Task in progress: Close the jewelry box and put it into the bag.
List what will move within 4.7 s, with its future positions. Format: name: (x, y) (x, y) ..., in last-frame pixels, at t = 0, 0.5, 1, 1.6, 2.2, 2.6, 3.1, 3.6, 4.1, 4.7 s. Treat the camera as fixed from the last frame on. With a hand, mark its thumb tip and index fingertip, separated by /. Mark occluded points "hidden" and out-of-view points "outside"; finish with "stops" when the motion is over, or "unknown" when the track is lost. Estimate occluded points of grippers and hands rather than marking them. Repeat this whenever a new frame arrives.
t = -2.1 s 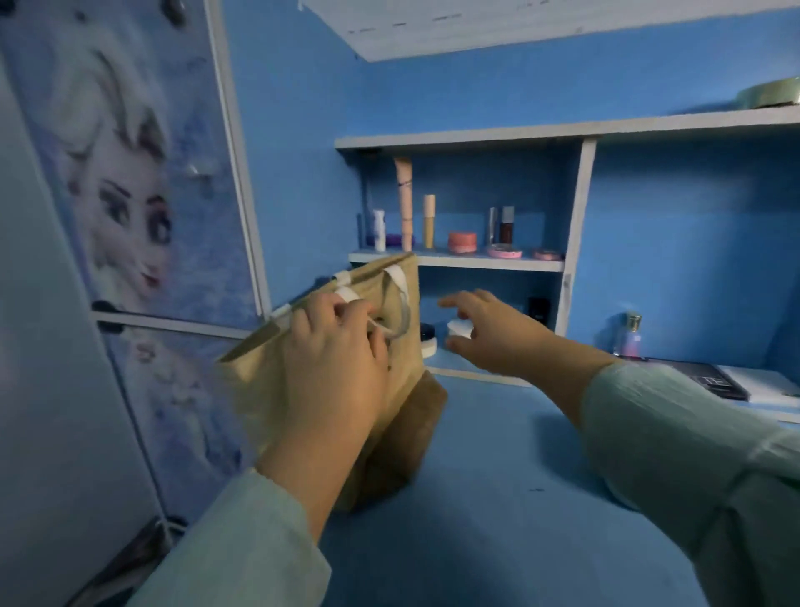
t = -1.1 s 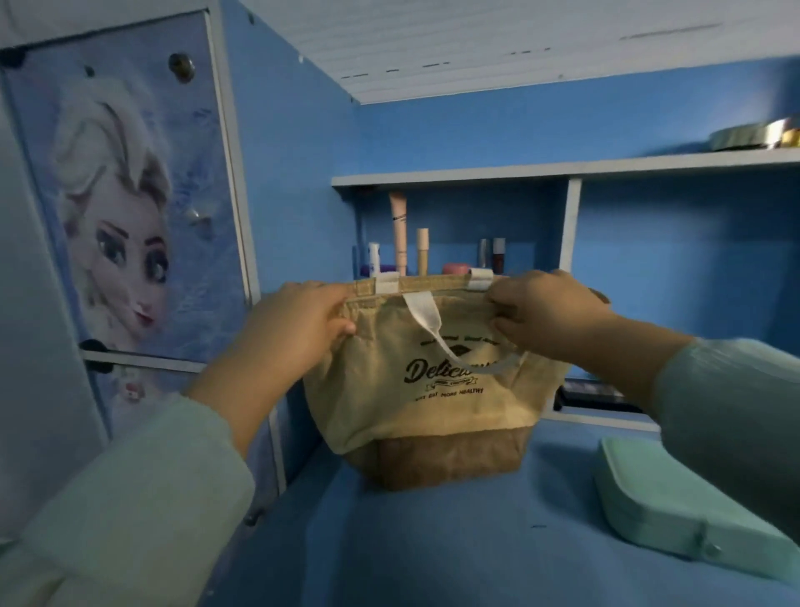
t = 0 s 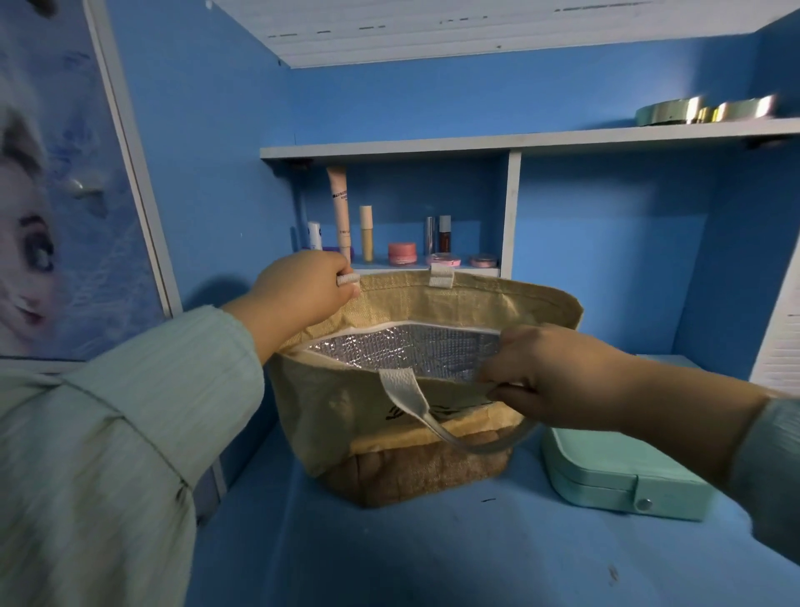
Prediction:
beige burlap tote bag: (412, 394) (412, 404) (448, 396) (452, 397) (458, 403) (464, 409) (489, 414) (489, 425) (441, 436) (491, 447)
mint green jewelry box: (625, 473) (625, 473) (625, 473) (634, 460) (635, 459) (651, 453) (792, 396) (790, 352) (604, 392) (488, 401)
left hand: (361, 281)/(351, 280) (365, 291)/(359, 284) (396, 296)/(404, 295) (401, 307)/(405, 303) (404, 322)/(410, 317) (409, 332)/(415, 327) (441, 343)/(445, 337) (456, 346)/(459, 342) (457, 315)/(457, 313) (441, 302)/(441, 299)
right hand: (494, 394)/(496, 399) (480, 393)/(477, 384) (607, 321)/(618, 326) (623, 442)/(676, 448) (625, 431)/(682, 452) (655, 408)/(684, 416) outside outside (614, 335)/(641, 359) (485, 375)/(534, 344)

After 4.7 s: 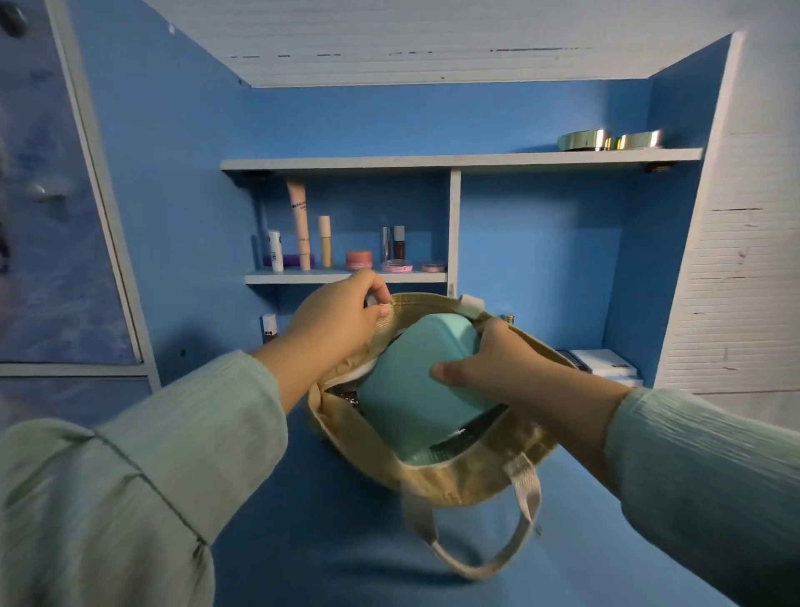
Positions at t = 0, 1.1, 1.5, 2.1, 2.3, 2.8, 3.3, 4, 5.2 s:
beige burlap tote bag: (431, 426) (404, 383) (401, 383) (378, 379) (385, 382) (392, 373) (383, 380) (381, 389) (416, 381)
mint green jewelry box: (425, 382) (379, 369) (376, 381) (367, 380) (372, 381) (384, 373) (382, 374) (387, 370) (428, 370)
left hand: (387, 299)/(387, 297) (332, 443)/(352, 433) (325, 456)/(347, 450) (305, 413)/(312, 418) (286, 346)/(276, 347) (287, 337)/(297, 347) (271, 340)/(281, 352) (272, 337)/(280, 340) (419, 395)/(463, 355)
right hand: (425, 362)/(470, 336) (387, 355)/(436, 340) (385, 367)/(438, 350) (393, 361)/(418, 366) (404, 358)/(413, 366) (408, 367)/(434, 371) (402, 363)/(425, 356) (442, 374)/(421, 355) (515, 327)/(525, 328)

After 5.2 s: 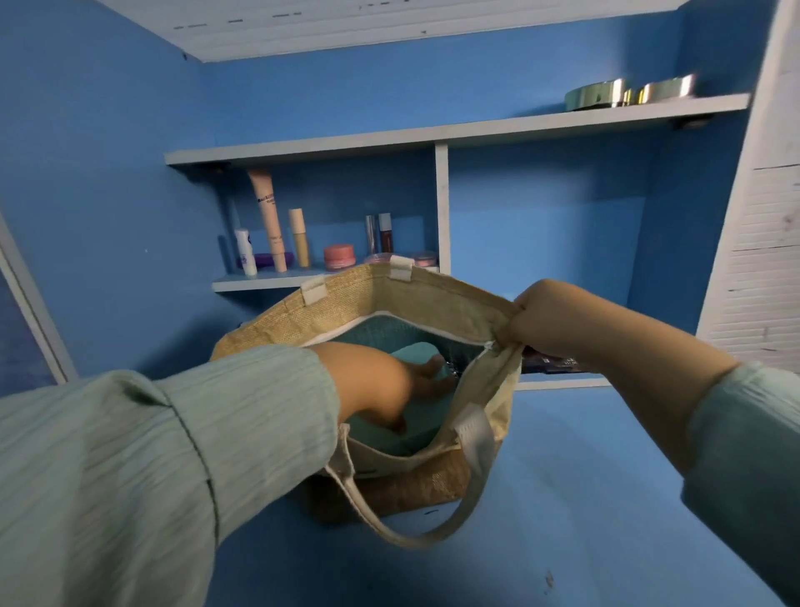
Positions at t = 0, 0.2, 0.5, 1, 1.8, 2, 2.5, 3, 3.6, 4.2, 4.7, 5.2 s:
beige burlap tote bag: (400, 407) (414, 409) (433, 420) (449, 420) (456, 424) (449, 418) (438, 393) (431, 411) (445, 423) (456, 438) (452, 437) (462, 437)
mint green jewelry box: (415, 390) (438, 396) (469, 416) (486, 422) (480, 412) hidden hidden hidden hidden hidden hidden hidden
left hand: (405, 421)/(458, 367) (418, 416)/(464, 366) (503, 427)/(464, 393) (472, 426)/(448, 407) (363, 470)/(374, 433) (344, 380)/(338, 391) (317, 263)/(308, 278) (316, 295)/(332, 317) (529, 323)/(513, 332) (566, 397)/(559, 407) (583, 387)/(563, 406) (562, 390)/(544, 401)
right hand: (517, 335)/(529, 340) (524, 314)/(544, 320) (561, 332)/(586, 346) (580, 355)/(597, 359) (619, 341)/(561, 308) (596, 345)/(588, 351) (569, 250)/(565, 271) (561, 305)/(572, 315) (574, 352)/(543, 318) (592, 415)/(564, 358) (594, 411)/(583, 383) (593, 413)/(593, 299)

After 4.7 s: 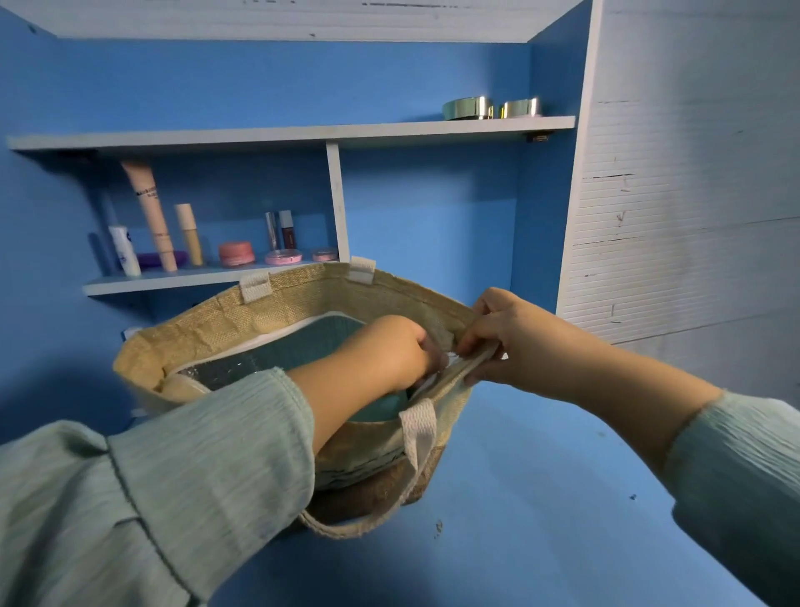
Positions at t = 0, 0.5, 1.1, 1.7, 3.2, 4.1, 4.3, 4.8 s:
beige burlap tote bag: (344, 413) (354, 413) (352, 416) (343, 411) (348, 395) (352, 364) stops
left hand: (454, 355)/(439, 374) (440, 361)/(426, 373) (442, 335)/(421, 347) (271, 317)/(259, 311) (223, 356)/(221, 343) (233, 314)/(242, 320) (227, 316)/(241, 327) (222, 332)/(190, 333)
right hand: (461, 374)/(453, 352) (461, 376)/(459, 280) (451, 375)/(449, 341) (461, 354)/(466, 328) (458, 313)/(454, 306) (449, 278)/(447, 303) (446, 280)/(447, 308) (447, 287)/(460, 315)

